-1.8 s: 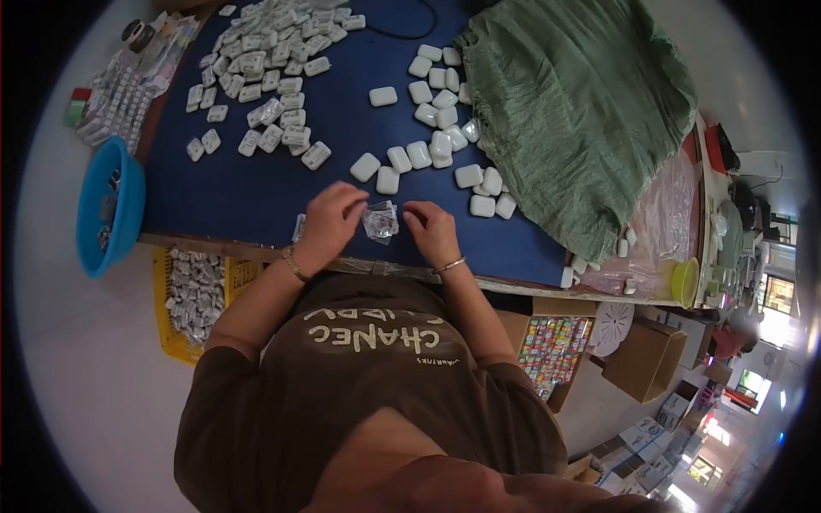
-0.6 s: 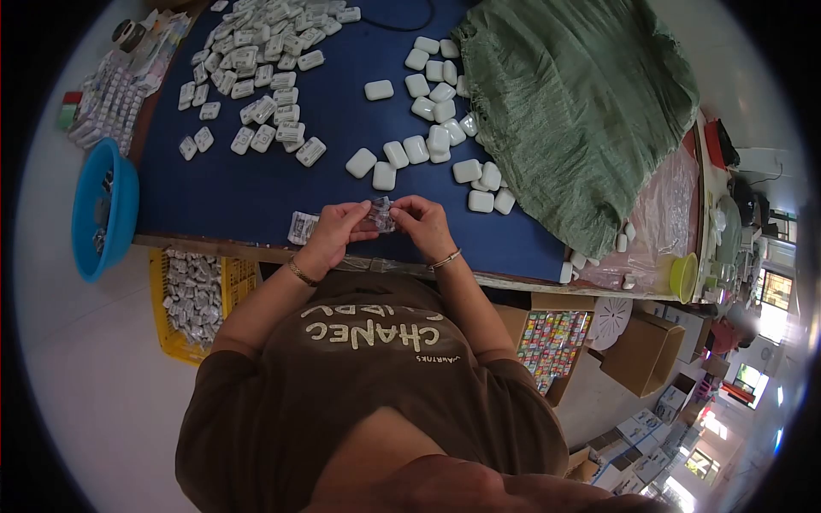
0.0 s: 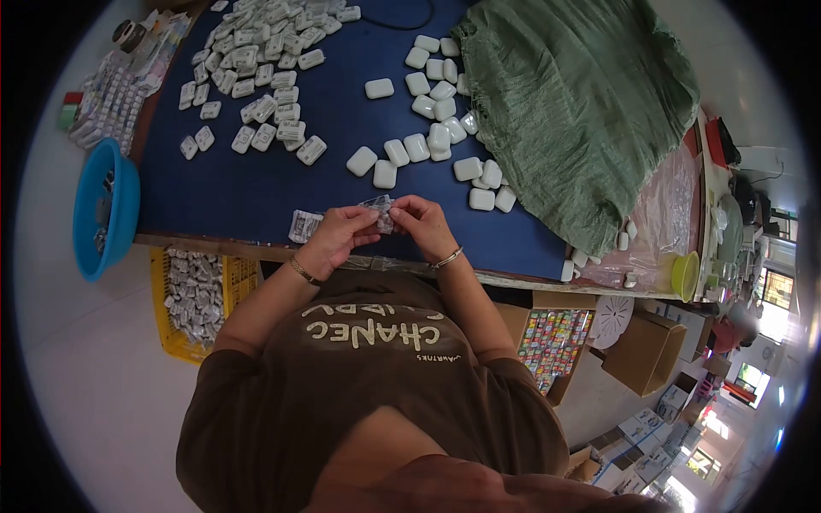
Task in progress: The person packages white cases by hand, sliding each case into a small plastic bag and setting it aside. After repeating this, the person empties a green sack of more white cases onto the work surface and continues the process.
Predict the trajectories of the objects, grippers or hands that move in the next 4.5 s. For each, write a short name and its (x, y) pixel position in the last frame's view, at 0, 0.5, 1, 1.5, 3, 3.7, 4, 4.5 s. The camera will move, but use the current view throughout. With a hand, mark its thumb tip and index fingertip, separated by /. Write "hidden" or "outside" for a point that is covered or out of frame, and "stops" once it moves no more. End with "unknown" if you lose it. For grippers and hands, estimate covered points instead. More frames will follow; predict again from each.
white case: (467, 168) (467, 168) (467, 168) (467, 168) (443, 187) (394, 223) (402, 214) (398, 206)
left hand: (373, 210)/(378, 215) (376, 219)/(376, 207) (375, 213)/(374, 194) (375, 220)/(375, 204) (374, 228)/(379, 217) (365, 204)/(374, 204) (371, 208)/(377, 212) (372, 214)/(374, 211)
right hand: (392, 208)/(388, 211) (410, 198)/(404, 199) (391, 223)/(391, 198) (391, 221)/(392, 202) (443, 197)/(447, 179) (387, 237)/(386, 216) (397, 226)/(400, 206) (406, 210)/(402, 189)

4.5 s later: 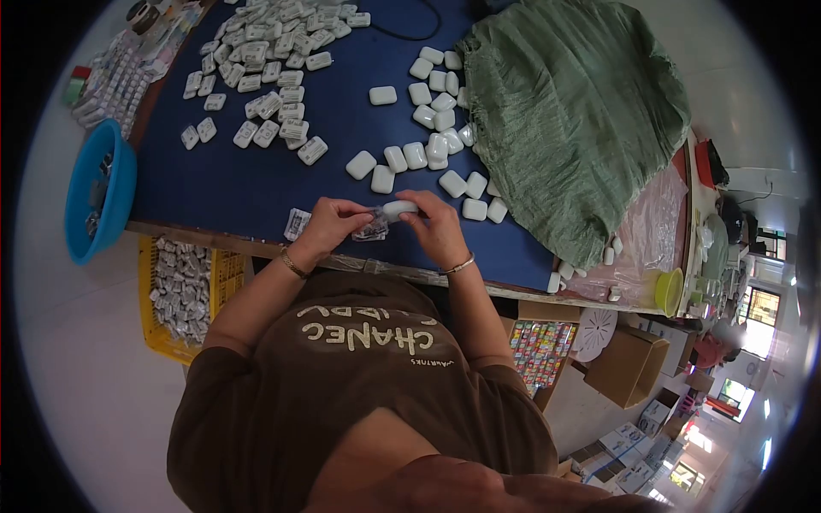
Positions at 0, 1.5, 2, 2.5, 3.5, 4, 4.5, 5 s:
white case: (399, 208) (286, 145) stops
white case: (452, 183) (452, 184) (407, 207) (396, 207) (389, 207) (371, 213) (330, 186) (292, 166)
left hand: (369, 217)/(371, 214) (371, 225)/(368, 212) (364, 235)/(366, 230) (358, 213)/(358, 214) (371, 214)/(371, 205) (378, 213)/(379, 209) (342, 179)/(338, 168) (367, 237)/(362, 228)
right hand: (404, 214)/(401, 193) (456, 188)/(465, 174) (413, 212)/(414, 199) (400, 212)/(403, 194) (394, 210)/(402, 194) (387, 212)/(386, 201) (411, 200)/(411, 186) (472, 212)/(487, 199)

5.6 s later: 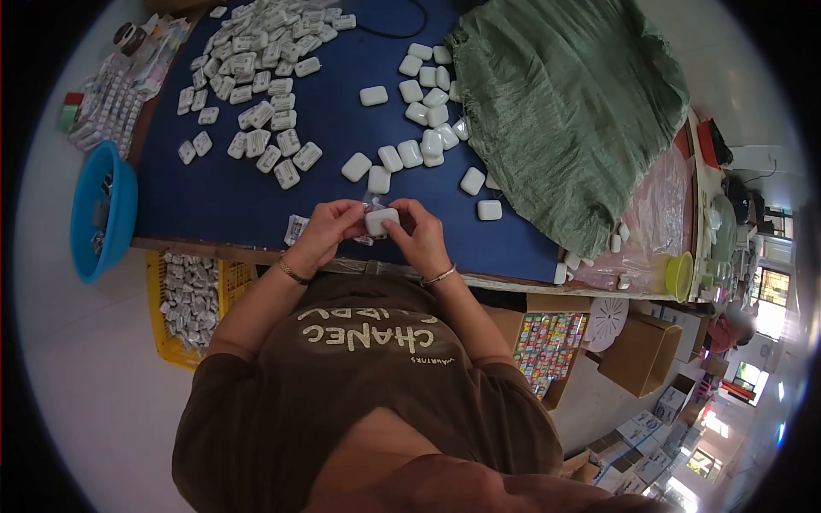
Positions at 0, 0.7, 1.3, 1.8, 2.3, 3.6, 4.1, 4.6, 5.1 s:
white case: (381, 222) (388, 206) (391, 200) (391, 206) (402, 194) (379, 210) (369, 218) (265, 123) (265, 123)
left hand: (359, 205)/(369, 211) (364, 216)/(366, 211) (362, 215)/(365, 212) (361, 213)/(364, 210) (359, 208)/(366, 210) (372, 219)/(373, 211) (372, 211)/(376, 213) (363, 227)/(361, 211) (360, 232)/(358, 229)
right hand: (387, 223)/(391, 208) (395, 209)/(396, 191) (399, 203)/(406, 188) (399, 209)/(405, 194) (410, 197)/(415, 183) (388, 210)/(393, 202) (380, 217)/(380, 205) (426, 192)/(428, 181) (457, 190)/(470, 174)

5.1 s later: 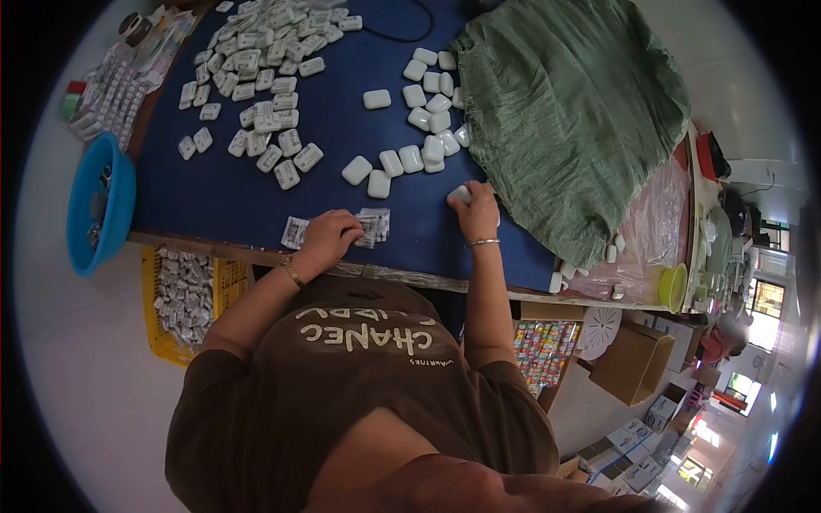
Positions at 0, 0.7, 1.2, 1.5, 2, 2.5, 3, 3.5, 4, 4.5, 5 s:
white case: (459, 196) (390, 201) (382, 212) (374, 214) (363, 221) (265, 115) stops
white case: (488, 217) (488, 217) (488, 217) (488, 217) (488, 217) (484, 215) (393, 226) (393, 201) (393, 203) (387, 212) (378, 218)
left hand: (359, 236)/(357, 233) (356, 216)/(359, 216) (364, 226)/(365, 218) (367, 220)/(370, 217) (363, 216)/(368, 214) (363, 242)/(355, 234) (364, 215)/(369, 224) (363, 219)/(364, 219) (365, 219)/(365, 221) (368, 227)/(368, 224) (372, 229)/(372, 222)
right hand: (457, 197)/(470, 182) (400, 205)/(405, 186) (391, 212)/(394, 197) (385, 215)/(389, 203) (379, 218)/(375, 208) (470, 210)/(484, 202) (401, 229)/(399, 211) (401, 204)/(406, 187) (401, 206)/(407, 188) (397, 215)/(401, 197) (387, 219)/(390, 207)

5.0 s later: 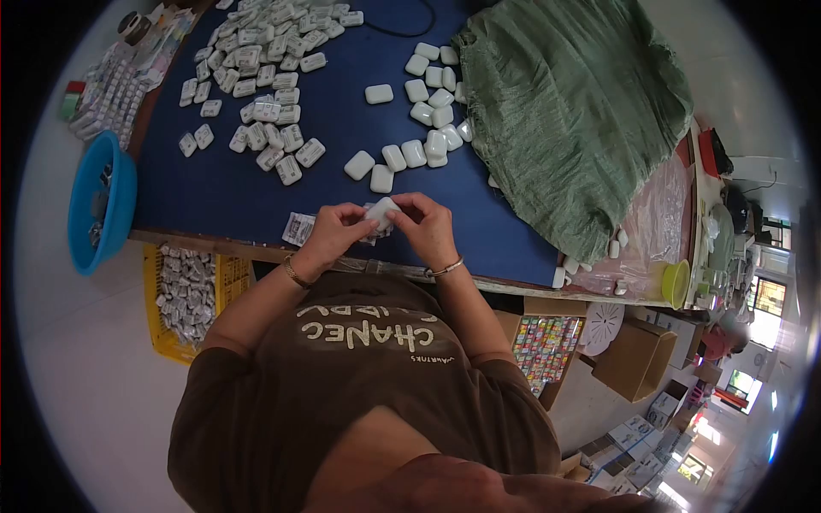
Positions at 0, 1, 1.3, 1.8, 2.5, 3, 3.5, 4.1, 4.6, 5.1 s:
white case: (381, 213) (262, 112) stops
white case: (381, 178) (383, 180) (389, 199) (387, 207) (375, 221) (353, 224) (286, 165) stops
white case: (413, 154) (413, 154) (413, 154) (413, 154) (413, 154) (413, 154) (402, 171) (387, 195) (392, 204) (399, 191)
left hand: (375, 223)/(375, 217) (366, 240)/(361, 234) (358, 210)/(361, 217) (356, 213)/(362, 214) (360, 228)/(363, 218) (354, 214)/(362, 217) (335, 196)/(330, 179) (355, 205)/(359, 208) (360, 217)/(361, 209) (359, 205)/(357, 203)
right hand: (390, 214)/(393, 202) (377, 184)/(391, 169) (391, 204)/(397, 188) (395, 208)/(403, 192) (385, 217)/(391, 204) (367, 219)/(367, 210) (406, 163)/(404, 137) (398, 183)/(399, 171) (393, 204)/(401, 191) (403, 195)/(410, 177)

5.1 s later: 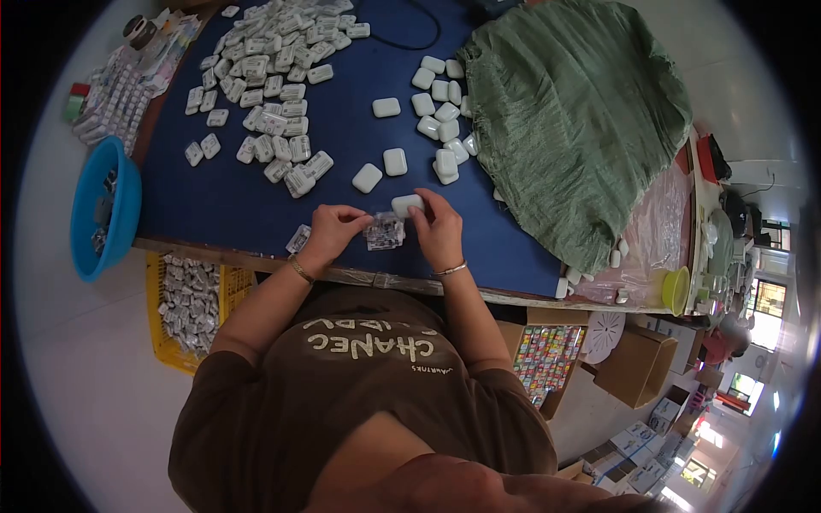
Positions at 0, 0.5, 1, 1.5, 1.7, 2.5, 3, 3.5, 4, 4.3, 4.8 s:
white case: (408, 205) (395, 204) (384, 207) (378, 211) (377, 210) (352, 211) (278, 211) stops
white case: (395, 162) (395, 162) (395, 162) (395, 162) (395, 162) (395, 162) (396, 169) (385, 230) (393, 199) (390, 207) (382, 211)
left hand: (368, 219)/(365, 216) (371, 217)/(370, 213) (374, 220)/(372, 208) (372, 217)/(375, 212) (371, 214)/(376, 214) (351, 198)/(354, 193) (384, 240)/(378, 231) (367, 207)/(374, 214) (368, 215)/(371, 211) (369, 221)/(370, 215) (373, 221)/(373, 211)
right hand: (412, 209)/(419, 192) (401, 207)/(402, 188) (389, 211)/(397, 197) (386, 211)/(390, 198) (385, 209)/(388, 197) (381, 205)/(379, 192) (393, 176)/(407, 158) (389, 235)/(388, 214) (398, 207)/(405, 188) (396, 211)/(397, 192) (386, 213)/(394, 202)

